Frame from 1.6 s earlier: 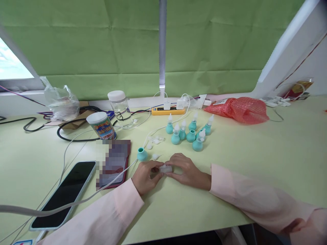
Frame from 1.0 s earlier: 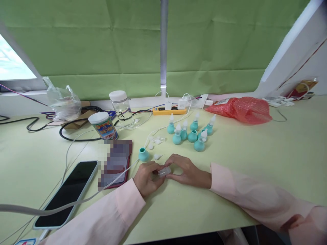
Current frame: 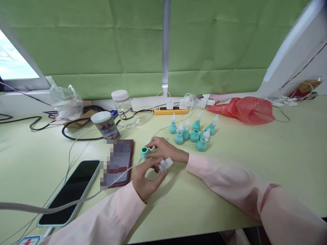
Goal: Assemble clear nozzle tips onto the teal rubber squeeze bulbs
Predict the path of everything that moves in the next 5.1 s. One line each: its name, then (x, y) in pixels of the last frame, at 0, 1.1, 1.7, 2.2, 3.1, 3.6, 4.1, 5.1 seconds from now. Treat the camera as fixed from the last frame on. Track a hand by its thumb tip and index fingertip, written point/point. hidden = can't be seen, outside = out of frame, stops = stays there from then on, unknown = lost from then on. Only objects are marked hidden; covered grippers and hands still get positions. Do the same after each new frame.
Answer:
teal rubber squeeze bulb: (146, 153) (185, 170) (184, 171) (185, 173) (186, 166) (186, 168) stops
clear plastic nozzle tube: (166, 164) (171, 167) (169, 170) (172, 175) (175, 163) (174, 165) stops
translucent white nozzle tip: (160, 156) (160, 156) (160, 156) (160, 156) (159, 159) (166, 162) stops
left hand: (165, 170)/(164, 161) (172, 172)/(173, 165) (172, 174)/(174, 167) (173, 179)/(177, 171) (161, 162)/(163, 151) (166, 163)/(164, 158) (166, 162)/(165, 161) (167, 163)/(166, 161)
right hand: (145, 156)/(147, 152) (180, 171)/(179, 169) (182, 179)/(183, 177) (184, 189)/(183, 184) (179, 171)/(181, 171) (178, 170)/(180, 171) (178, 170)/(181, 170) (176, 173)/(182, 175)

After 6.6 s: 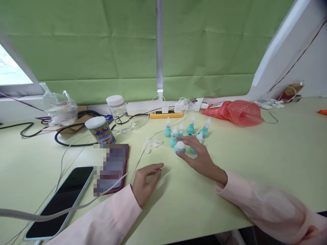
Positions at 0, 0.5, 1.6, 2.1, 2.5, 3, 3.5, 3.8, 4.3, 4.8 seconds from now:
clear plastic nozzle tube: (155, 144) (155, 144) (155, 144) (155, 144) (154, 144) (163, 158) (165, 171) (166, 171) stops
translucent white nozzle tip: (180, 145) (178, 139) (182, 137) stops
left hand: (161, 171)/(165, 166) (162, 177)/(169, 175) (164, 180)/(170, 176) (163, 172)/(167, 169) (160, 170)/(161, 169) (160, 169)/(159, 169) (164, 174)/(166, 174) (164, 175)/(167, 173) (163, 175)/(170, 172) (161, 177)/(171, 169)
right hand: (179, 152)/(178, 145) (180, 149)/(180, 138) (180, 160)/(176, 163) (162, 169)/(164, 166) (160, 145)/(155, 144) (166, 160)/(163, 158) (169, 166)/(170, 170) (167, 167)/(169, 170) (168, 166)/(169, 170) (169, 164)/(169, 169)

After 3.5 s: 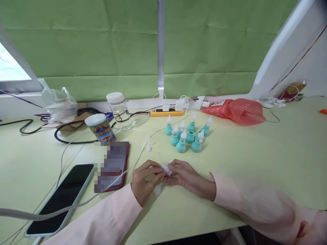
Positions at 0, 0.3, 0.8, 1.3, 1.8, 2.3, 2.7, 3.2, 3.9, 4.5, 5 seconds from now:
clear plastic nozzle tube: (167, 169) (167, 170) (169, 171) (170, 169) (169, 169) (165, 172) (157, 166) (149, 156) (153, 160) (155, 162) (157, 163)
left hand: (165, 172)/(168, 172) (165, 173)/(168, 171) (164, 173)/(172, 171) (162, 175)/(173, 167) (164, 172)/(171, 164) (169, 176)/(171, 169) (163, 169)/(159, 161) (153, 158)/(150, 150) (156, 163)/(155, 157) (159, 165)/(157, 156) (155, 158)/(158, 154)
right hand: (170, 164)/(172, 169) (169, 165)/(170, 168) (169, 164)/(170, 168) (170, 162)/(170, 168) (170, 164)/(164, 162) (167, 170)/(165, 162) (170, 183)/(168, 172) (166, 186)/(162, 171) (156, 144)/(153, 143) (188, 124)/(187, 121) (192, 135)/(190, 132)

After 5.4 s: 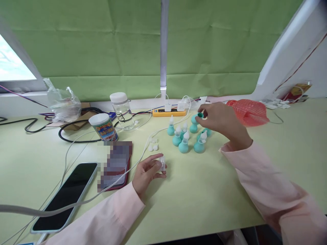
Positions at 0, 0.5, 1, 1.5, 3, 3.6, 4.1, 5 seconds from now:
teal rubber squeeze bulb: (201, 116) (177, 173) (181, 170) (181, 173) (183, 165) (184, 173) (184, 175) (177, 158)
clear plastic nozzle tube: (161, 164) (157, 160) (166, 167) (166, 171) (174, 159) (173, 169) (173, 173) (178, 152)
translucent white nozzle tip: (151, 148) (151, 148) (151, 148) (151, 148) hidden (166, 166) (166, 171) (179, 146)
left hand: (162, 163)/(163, 156) (159, 162)/(156, 155) (164, 164)/(166, 158) (172, 175)/(171, 170) (156, 157)/(159, 156) (168, 169)/(166, 162) (171, 176)/(171, 171) (158, 161)/(163, 148)
right hand: (198, 118)/(199, 115) (175, 180)/(172, 170) (175, 173)/(174, 165) (178, 174)/(175, 171) (175, 166)/(178, 162) (174, 173)/(170, 165) (175, 177)/(170, 172) (179, 156)/(179, 144)

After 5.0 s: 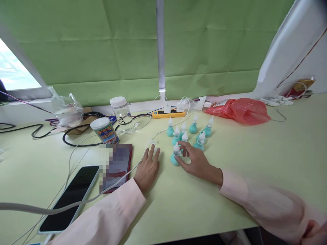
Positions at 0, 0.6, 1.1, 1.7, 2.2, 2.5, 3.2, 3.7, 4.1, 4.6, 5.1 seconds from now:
teal rubber squeeze bulb: (175, 159) (175, 159) (175, 160) (164, 155) stops
teal rubber squeeze bulb: hidden hidden hidden hidden (206, 135) (206, 134) (203, 138) (180, 163) (183, 163) (184, 160) (184, 160)
clear plastic nozzle tube: (176, 153) (177, 153) (176, 153) (155, 149) stops
clear plastic nozzle tube: (153, 142) (153, 142) (153, 142) (153, 142) (153, 142) (153, 142) (153, 142) (153, 142) (153, 142) (162, 158) (173, 178)
translucent white nozzle tip: (177, 148) (177, 147) (177, 147) (152, 147) stops
left hand: (157, 162)/(161, 150) (167, 154)/(164, 146) (163, 169)/(168, 158) (159, 163)/(165, 164) (161, 161)/(167, 161) (159, 161)/(163, 160) (154, 153)/(152, 150) (162, 161)/(162, 159) (157, 157)/(157, 156) (153, 155)/(154, 153) (168, 174)/(167, 172)
right hand: (177, 157)/(177, 145) (177, 159)/(178, 146) (179, 159)/(181, 144) (201, 140)/(207, 130) (206, 141)/(200, 135) (205, 140)/(203, 136) (206, 142)/(210, 139) (184, 164)/(184, 163) (182, 166)/(182, 165) (159, 178)/(152, 178) (175, 181)/(172, 177)

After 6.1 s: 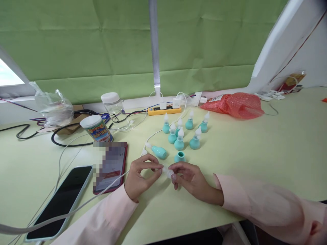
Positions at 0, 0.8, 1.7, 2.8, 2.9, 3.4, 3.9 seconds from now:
clear plastic nozzle tube: (171, 174) (172, 172) (171, 172) (170, 174) (170, 174) (174, 182) (183, 149)
left hand: (163, 170)/(166, 169) (161, 173)/(169, 169) (164, 173)/(167, 166) (166, 178)/(170, 170) (166, 177)/(171, 170) (167, 181)/(174, 177) (178, 175)/(173, 151)
right hand: (173, 177)/(169, 173) (176, 174)/(172, 170) (176, 173)/(171, 170) (175, 174)/(171, 172) (175, 174)/(171, 171) (174, 180)/(170, 179) (183, 155)/(177, 151)

